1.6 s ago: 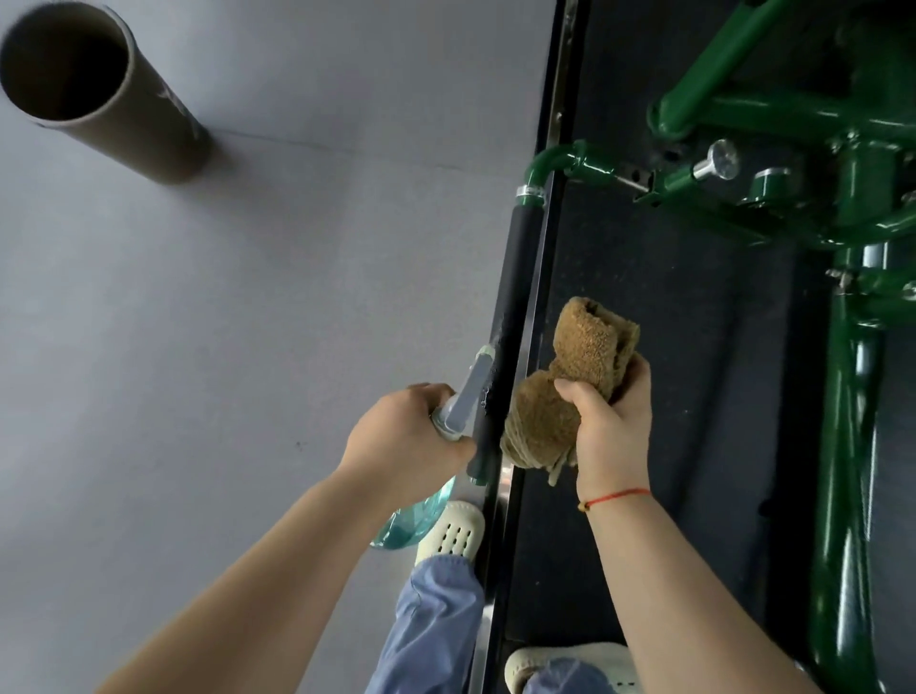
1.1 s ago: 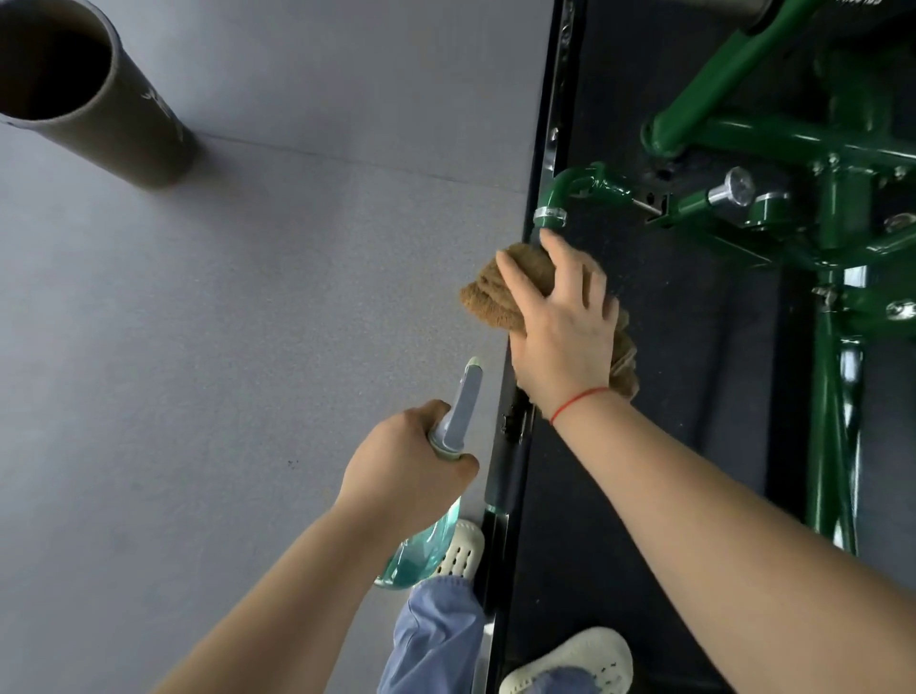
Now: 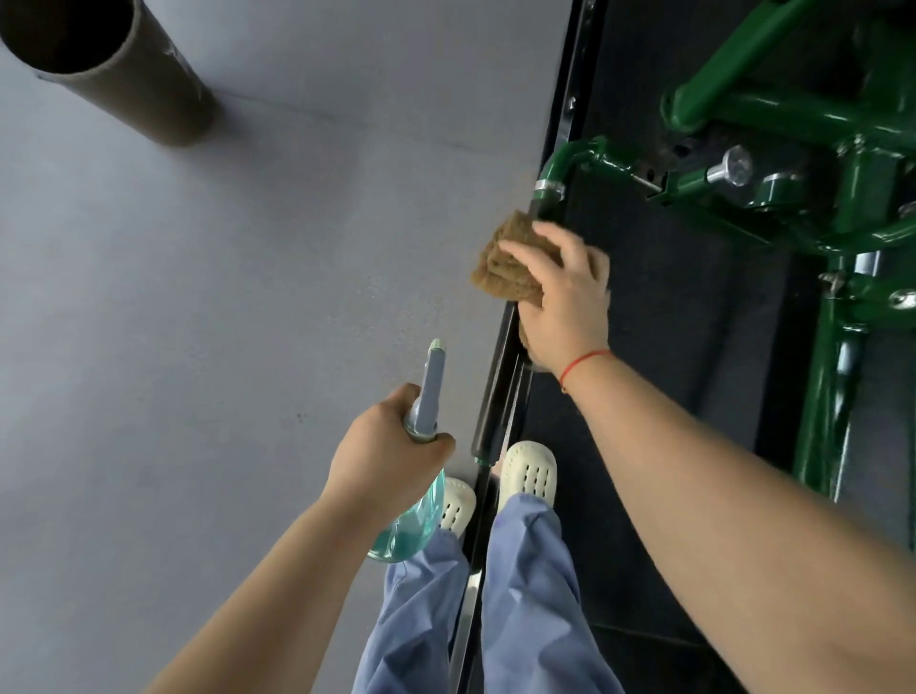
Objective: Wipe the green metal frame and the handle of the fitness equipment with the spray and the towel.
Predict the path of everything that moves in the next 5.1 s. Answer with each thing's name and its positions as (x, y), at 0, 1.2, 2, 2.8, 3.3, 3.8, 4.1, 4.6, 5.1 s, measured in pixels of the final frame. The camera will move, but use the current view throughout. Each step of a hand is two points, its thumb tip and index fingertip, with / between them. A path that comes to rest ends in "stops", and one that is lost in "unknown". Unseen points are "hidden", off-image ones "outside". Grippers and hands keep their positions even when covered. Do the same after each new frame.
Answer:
teal spray bottle with grey nozzle: (415, 472) (528, 424) (530, 434) (444, 470) (364, 513) (345, 535) (351, 518) (369, 513) (362, 511)
brown towel: (527, 272) (578, 272) (532, 328) (512, 208) (546, 274) (511, 487) (517, 447) (485, 483) (512, 448)
left hand: (436, 435)/(436, 419) (542, 390)/(532, 376) (542, 402)/(543, 389) (464, 436)/(465, 422) (390, 476)/(386, 458) (388, 506)/(381, 478) (380, 493)/(388, 464) (400, 490)/(409, 460) (392, 489)/(403, 456)
right hand: (530, 300)/(504, 248) (586, 242)/(565, 249) (546, 291)/(523, 300) (492, 175)/(487, 139) (458, 320)/(480, 319) (419, 491)/(441, 486) (527, 419)/(529, 392) (488, 476)/(484, 440) (523, 389)/(513, 395)

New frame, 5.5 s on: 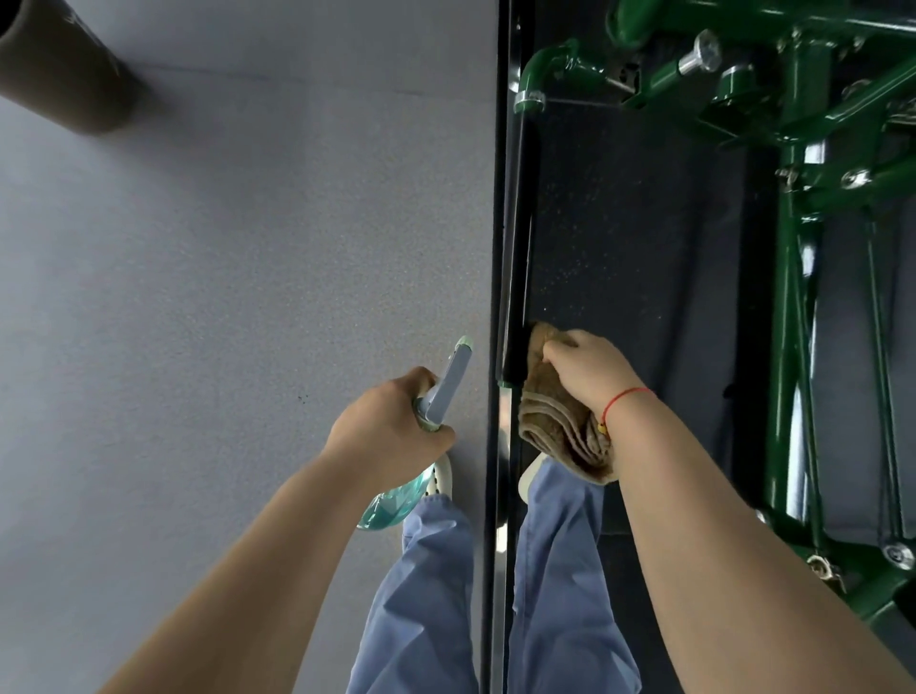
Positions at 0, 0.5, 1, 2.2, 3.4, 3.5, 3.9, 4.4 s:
teal spray bottle with grey nozzle: (414, 451) (397, 454) (439, 449) (705, 177) (558, 174) (558, 177) (553, 186) (545, 191)
brown towel: (558, 403) (544, 332) (597, 349) (782, 40) (581, 40) (569, 66) (524, 114) (568, 132)
left hand: (442, 425)/(443, 392) (422, 426)/(421, 393) (471, 416)/(470, 381) (710, 148)/(714, 128) (560, 140)/(549, 128) (559, 142)/(551, 131) (558, 163)/(548, 148) (560, 159)/(549, 142)
right hand: (550, 341)/(546, 349) (472, 345)/(465, 344) (500, 372)/(500, 362) outside outside (509, 25)/(545, 36) (518, 106)/(489, 69) (571, 144)/(552, 87)

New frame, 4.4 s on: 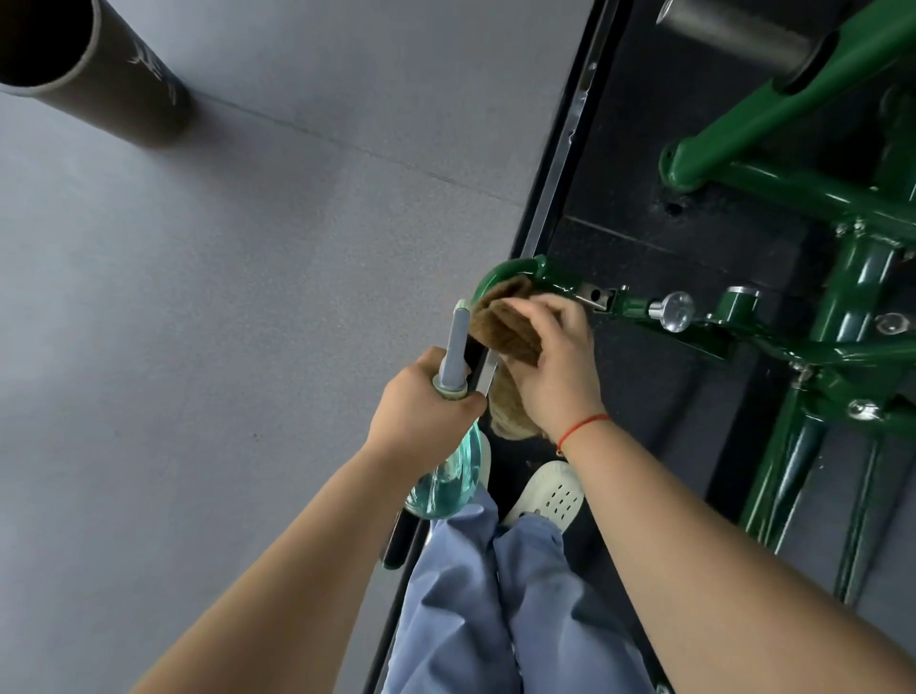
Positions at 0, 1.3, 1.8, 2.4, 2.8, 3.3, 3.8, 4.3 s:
teal spray bottle with grey nozzle: (447, 426) (443, 422) (534, 411) (632, 439) (648, 414) (650, 422) (633, 411) (623, 414)
brown towel: (508, 351) (503, 359) (607, 403) (739, 394) (675, 326) (692, 329) (657, 374) (678, 335)
left hand: (474, 397)/(469, 376) (475, 395)/(470, 382) (554, 406)/(545, 355) (651, 426)/(644, 412) (667, 402)/(661, 357) (662, 399)/(665, 372) (648, 394)/(644, 363) (643, 405)/(634, 374)
right hand: (510, 360)/(502, 306) (500, 312)/(484, 321) (634, 367)/(600, 367) (770, 360)/(789, 351) (671, 344)/(670, 296) (680, 369)/(702, 326) (654, 374)/(679, 356) (687, 324)/(702, 288)

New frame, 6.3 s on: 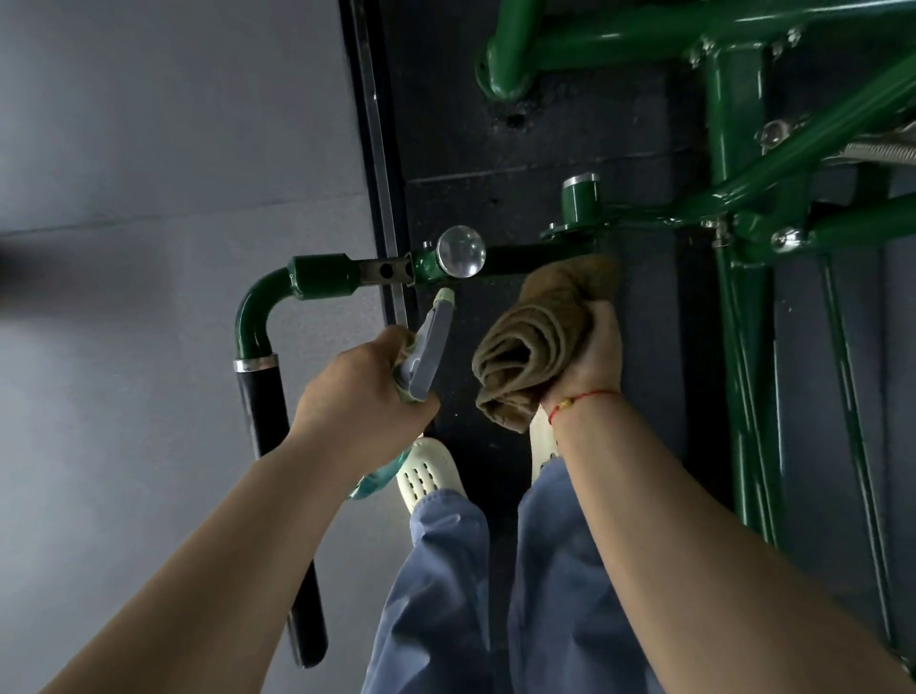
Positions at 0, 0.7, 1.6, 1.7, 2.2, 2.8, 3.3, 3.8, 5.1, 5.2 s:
teal spray bottle with grey nozzle: (401, 408) (566, 382) (555, 332) (547, 324) (532, 306) (548, 313) (572, 308) (603, 312) (618, 321) (624, 320)
brown towel: (541, 341) (691, 303) (626, 218) (634, 219) (614, 218) (664, 244) (662, 242) (644, 233) (700, 237) (696, 243)
left hand: (430, 389)/(423, 344) (590, 352)/(574, 337) (580, 291)/(569, 292) (566, 287)/(562, 284) (560, 265)/(551, 270) (573, 271)/(564, 277) (600, 272)/(590, 271) (641, 281)/(631, 282) (657, 302)/(642, 294) (666, 300)/(655, 296)
right hand: (571, 301)/(534, 302) (711, 255)/(711, 246) (622, 200)/(585, 179) (631, 196)/(594, 184) (589, 201)/(562, 209) (655, 219)/(628, 200) (665, 204)/(638, 191) (645, 236)/(645, 189) (718, 229)/(738, 215) (692, 242)/(708, 227)

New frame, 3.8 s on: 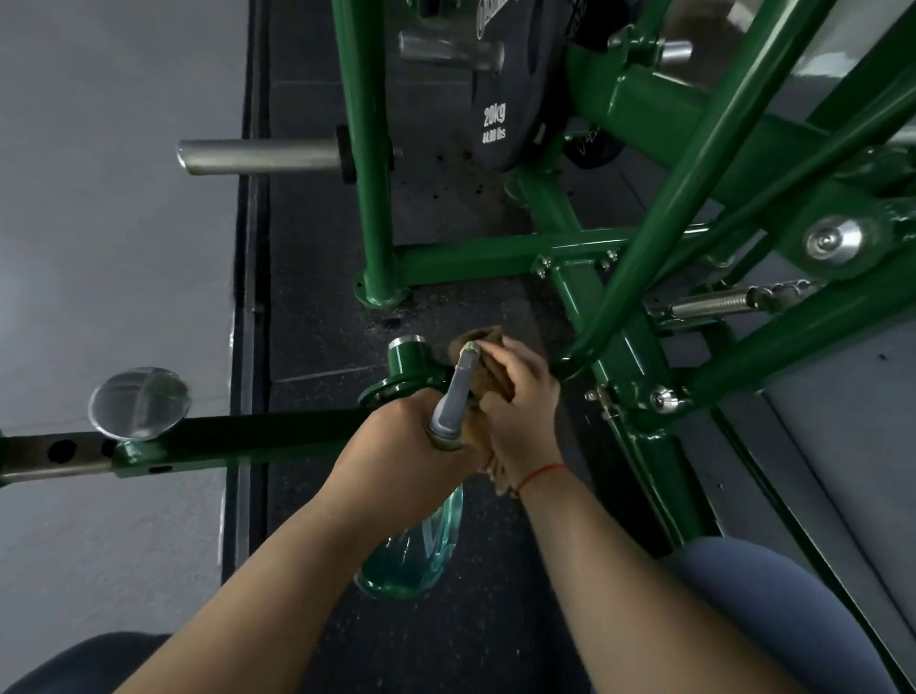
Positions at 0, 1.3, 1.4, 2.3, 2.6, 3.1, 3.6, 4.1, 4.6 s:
teal spray bottle with grey nozzle: (426, 489) (466, 505) (473, 503) (395, 490) (391, 485) (519, 415) (628, 298) (569, 298) (535, 313)
brown towel: (490, 393) (563, 398) (562, 405) (517, 389) (503, 406) (664, 297) (826, 175) (722, 120) (782, 47)
left hand: (471, 440)/(454, 443) (511, 471)/(491, 463) (519, 466)/(506, 463) (444, 445)/(432, 442) (445, 438)/(439, 434) (588, 382)/(564, 370) (740, 263)/(673, 263) (620, 258)/(600, 240) (594, 271)/(572, 259)
right hand: (491, 397)/(475, 347) (576, 386)/(593, 372) (557, 404)/(570, 388) (513, 339)/(522, 318) (486, 357)/(493, 337) (689, 272)/(702, 214) (842, 156)/outside (684, 178)/(678, 100) (702, 72)/(674, 5)

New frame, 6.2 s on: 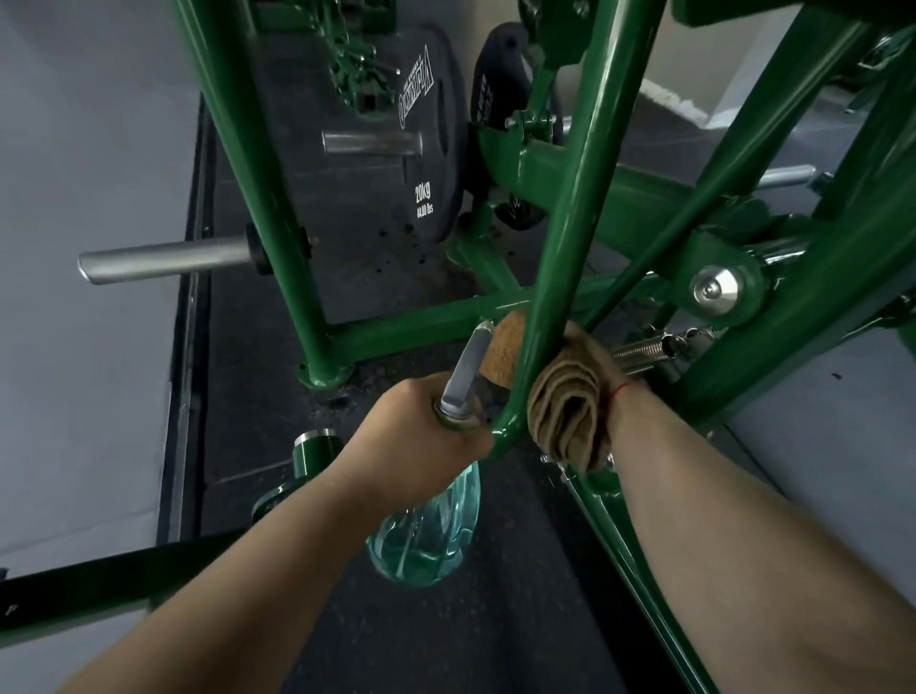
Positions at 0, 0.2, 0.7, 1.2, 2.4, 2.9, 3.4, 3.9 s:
teal spray bottle with grey nozzle: (437, 475) (425, 486) (403, 482) (394, 485) (652, 427) (611, 477) (596, 489) (564, 517)
brown towel: (555, 389) (521, 462) (533, 365) (571, 411) outside (856, 264) (789, 328) (660, 458)
left hand: (477, 429)/(466, 424) (465, 441)/(456, 433) (454, 428)/(429, 438) (448, 430)/(427, 427) (718, 397)/(690, 382) (666, 444)/(662, 424) (650, 464)/(668, 443) (603, 487)/(595, 481)
right hand: (535, 328)/(520, 342) (537, 388)/(508, 414) (574, 314)/(614, 312) (507, 431)/(474, 394) outside (844, 292)/(819, 197) (758, 337)/(784, 283) (678, 438)/(735, 419)

